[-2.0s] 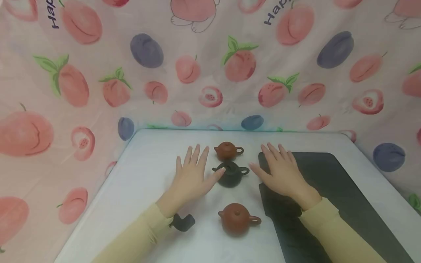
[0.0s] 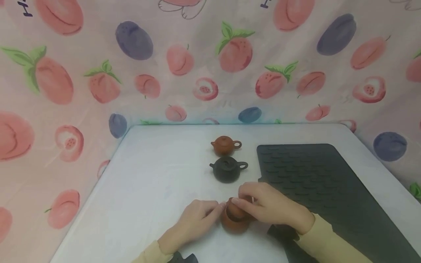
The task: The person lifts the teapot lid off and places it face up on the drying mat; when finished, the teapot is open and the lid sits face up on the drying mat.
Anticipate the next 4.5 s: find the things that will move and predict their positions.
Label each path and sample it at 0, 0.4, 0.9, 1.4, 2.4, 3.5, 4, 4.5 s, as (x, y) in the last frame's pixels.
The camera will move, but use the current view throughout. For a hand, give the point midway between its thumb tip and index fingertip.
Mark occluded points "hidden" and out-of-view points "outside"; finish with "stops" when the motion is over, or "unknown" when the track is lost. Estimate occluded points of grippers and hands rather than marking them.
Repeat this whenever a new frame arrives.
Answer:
large reddish-brown teapot lid: (237, 210) (262, 195) (275, 181) (299, 173) (350, 176) (352, 180) (352, 182) (352, 184)
right hand: (239, 203) (260, 188) (275, 170) (286, 172) (348, 173) (352, 172) (318, 165) (271, 173)

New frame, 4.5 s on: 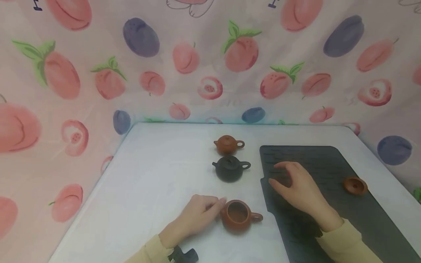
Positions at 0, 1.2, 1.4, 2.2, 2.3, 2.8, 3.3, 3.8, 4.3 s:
black teapot lid: (229, 162) (228, 163) (228, 163) (230, 163) (230, 163) (232, 163) (239, 162) (255, 161) (269, 161)
left hand: (221, 207) (216, 164) stops
right hand: (274, 173) (231, 160) (230, 161) (230, 163) (230, 163) (233, 160) (242, 160) (256, 159) (275, 156)

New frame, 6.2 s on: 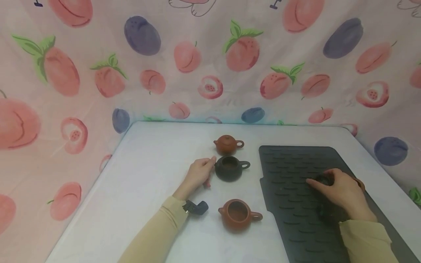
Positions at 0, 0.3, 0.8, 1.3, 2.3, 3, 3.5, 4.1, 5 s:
small orange-brown teapot lid: (226, 140) (226, 140) (226, 140) (226, 140) (223, 140) (225, 139) (230, 132) (251, 140) (276, 166)
left hand: (215, 164) (215, 164) (214, 160) (213, 145) stops
right hand: (319, 176) (320, 172) (285, 152) (239, 138) (227, 137) (228, 138) (232, 131) (253, 136) (269, 167)

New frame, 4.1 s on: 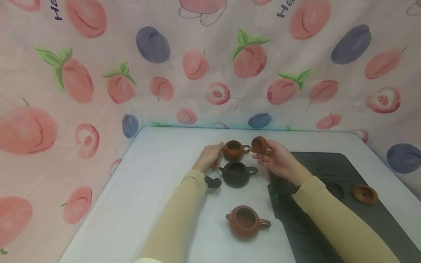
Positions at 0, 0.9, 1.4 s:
small orange-brown teapot lid: (259, 145) (285, 172) (296, 184)
right hand: (260, 141) (277, 172) (288, 186)

